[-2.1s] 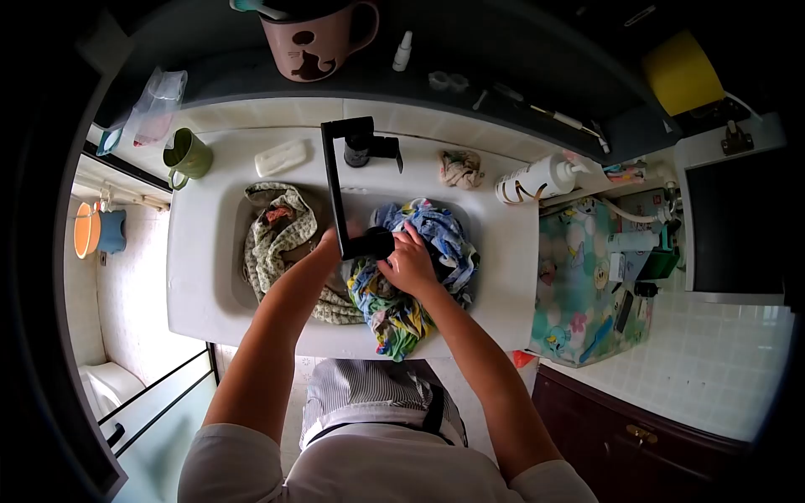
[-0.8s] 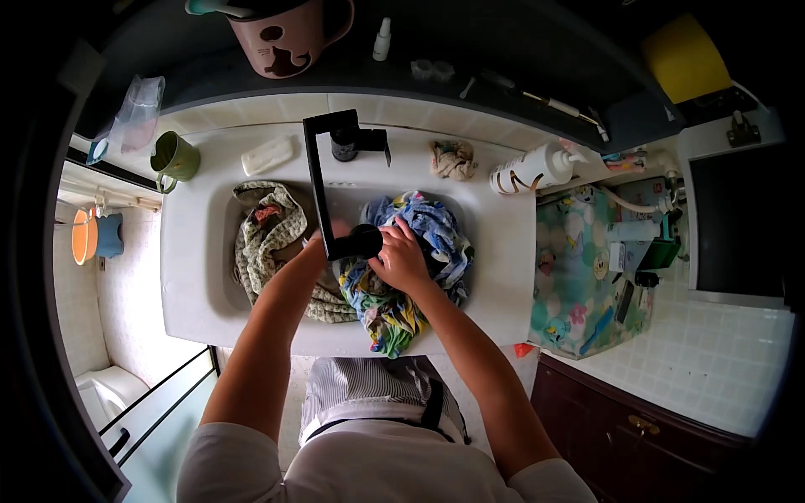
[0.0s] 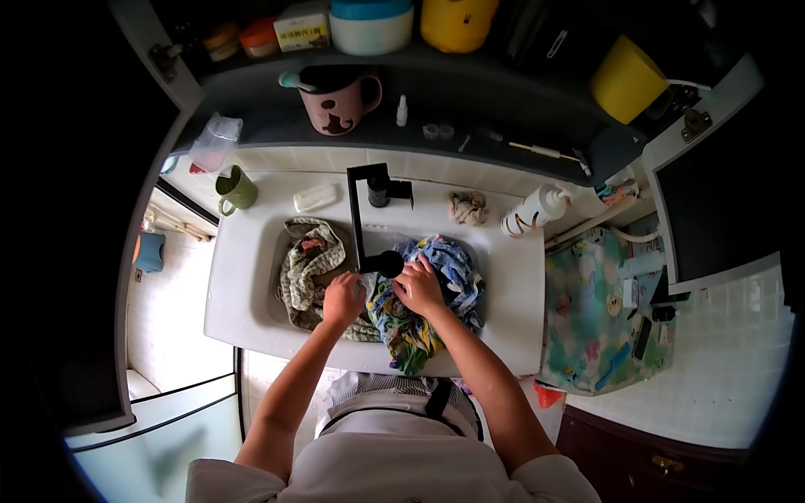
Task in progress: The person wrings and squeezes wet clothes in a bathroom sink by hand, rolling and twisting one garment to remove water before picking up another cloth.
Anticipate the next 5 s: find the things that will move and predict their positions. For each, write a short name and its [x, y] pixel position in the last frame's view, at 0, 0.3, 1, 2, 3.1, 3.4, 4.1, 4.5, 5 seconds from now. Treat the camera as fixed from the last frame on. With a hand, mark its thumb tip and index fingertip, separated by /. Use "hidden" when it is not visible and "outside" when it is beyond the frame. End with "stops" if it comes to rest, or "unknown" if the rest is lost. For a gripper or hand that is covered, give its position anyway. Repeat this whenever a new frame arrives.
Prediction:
left hand: [363, 291]/[360, 278] [403, 299]/[394, 275] [407, 327]/[399, 293] [393, 352]/[389, 320] stops
right hand: [396, 281]/[397, 282] [400, 294]/[397, 283] [410, 315]/[405, 296] [412, 348]/[415, 326] stops

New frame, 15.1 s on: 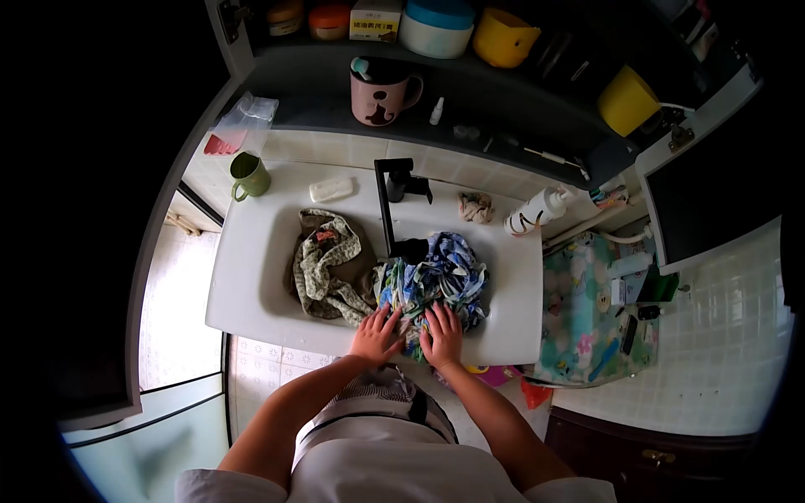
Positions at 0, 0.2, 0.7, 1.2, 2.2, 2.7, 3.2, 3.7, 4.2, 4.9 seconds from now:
olive and cream floral garment: [331, 267] [331, 267] [331, 267] [326, 266] [349, 303] [368, 248] [378, 266] [326, 280] [305, 279] [293, 277]
left hand: [402, 342]/[398, 308] [400, 345]/[398, 308] [349, 294]/[341, 259] [350, 299]/[351, 290] [346, 271]/[348, 245] [276, 186]/[271, 178] [308, 249]/[303, 210] [287, 267]/[288, 246] [256, 277]/[256, 261] [344, 302]/[330, 267]
right hand: [425, 330]/[429, 311] [425, 329]/[429, 311] [424, 330]/[428, 311] [423, 322]/[429, 310] [384, 301]/[373, 290] [459, 224]/[447, 195] [415, 230]/[410, 194] [376, 313]/[380, 274] [350, 287]/[365, 275] [299, 282]/[305, 278]

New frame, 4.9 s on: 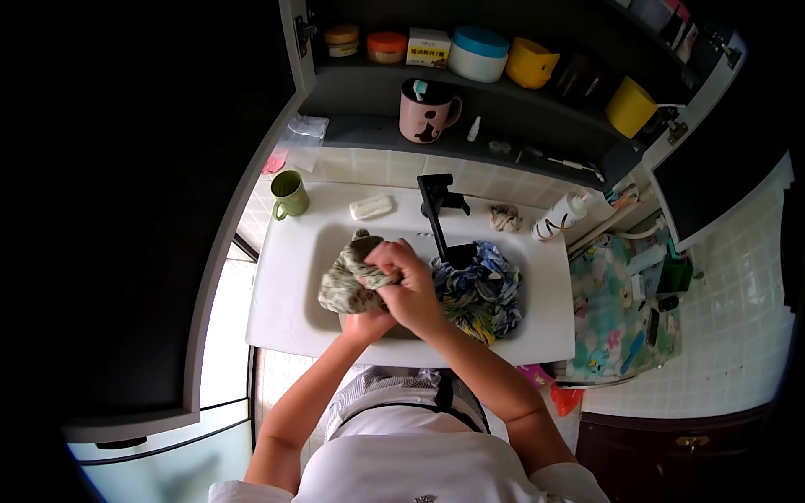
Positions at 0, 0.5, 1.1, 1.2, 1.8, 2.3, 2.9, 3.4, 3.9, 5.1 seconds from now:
olive and cream floral garment: [358, 279] [352, 238] [358, 210] [332, 224] [380, 273] [344, 286] [376, 285] [390, 288] [392, 273] [375, 271]
left hand: [408, 301]/[394, 269] [376, 240]/[352, 214] [372, 219]/[354, 193] [328, 223]/[308, 205] [329, 278]/[339, 280] [270, 271]/[290, 273] [387, 304]/[357, 245] [381, 295]/[401, 261] [406, 338]/[344, 264] [354, 282]/[371, 251]
right hand: [375, 279]/[385, 272] [374, 324]/[414, 255] [366, 264]/[379, 248] [392, 256]/[398, 245] [409, 253]/[412, 226] [402, 281]/[394, 254] [393, 277]/[379, 249] [392, 302]/[411, 256] [419, 264]/[411, 234] [411, 235]/[371, 236]

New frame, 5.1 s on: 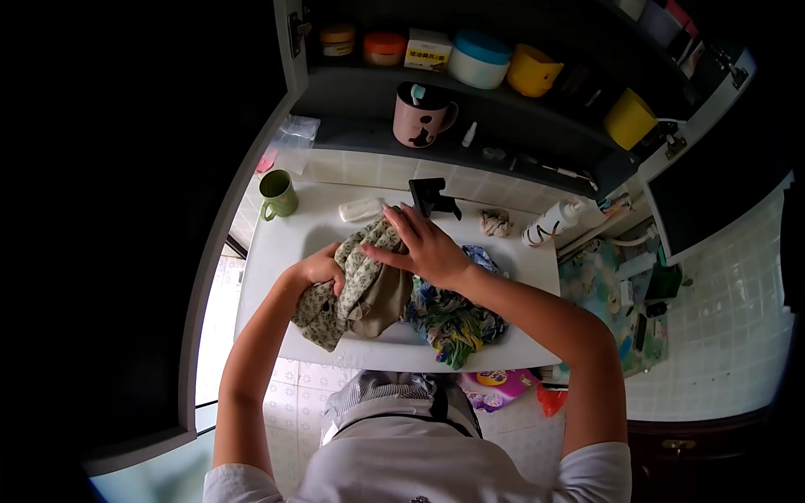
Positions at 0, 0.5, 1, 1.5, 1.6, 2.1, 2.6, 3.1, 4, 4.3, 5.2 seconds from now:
olive and cream floral garment: [365, 279] [373, 284] [367, 289] [385, 294] [380, 293] [362, 276] [373, 294] [371, 298] [359, 262] [364, 261] [365, 281]
left hand: [344, 289]/[360, 257] [340, 324]/[365, 343] [348, 284]/[390, 270] [377, 291]/[398, 284] [373, 290]/[394, 285] [350, 283]/[369, 275] [351, 280]/[398, 263] [375, 283]/[385, 278] [376, 280]/[379, 259] [377, 281]/[381, 264] [370, 295]/[381, 294]
right hand: [403, 244]/[362, 246] [396, 268]/[389, 256] [407, 311]/[416, 299] [408, 344]/[409, 321] [407, 340]/[403, 329] [403, 309]/[398, 323] [396, 324]/[390, 340] [421, 338]/[434, 271] [385, 313]/[374, 307] [385, 309]/[372, 311] [387, 320]/[373, 327]

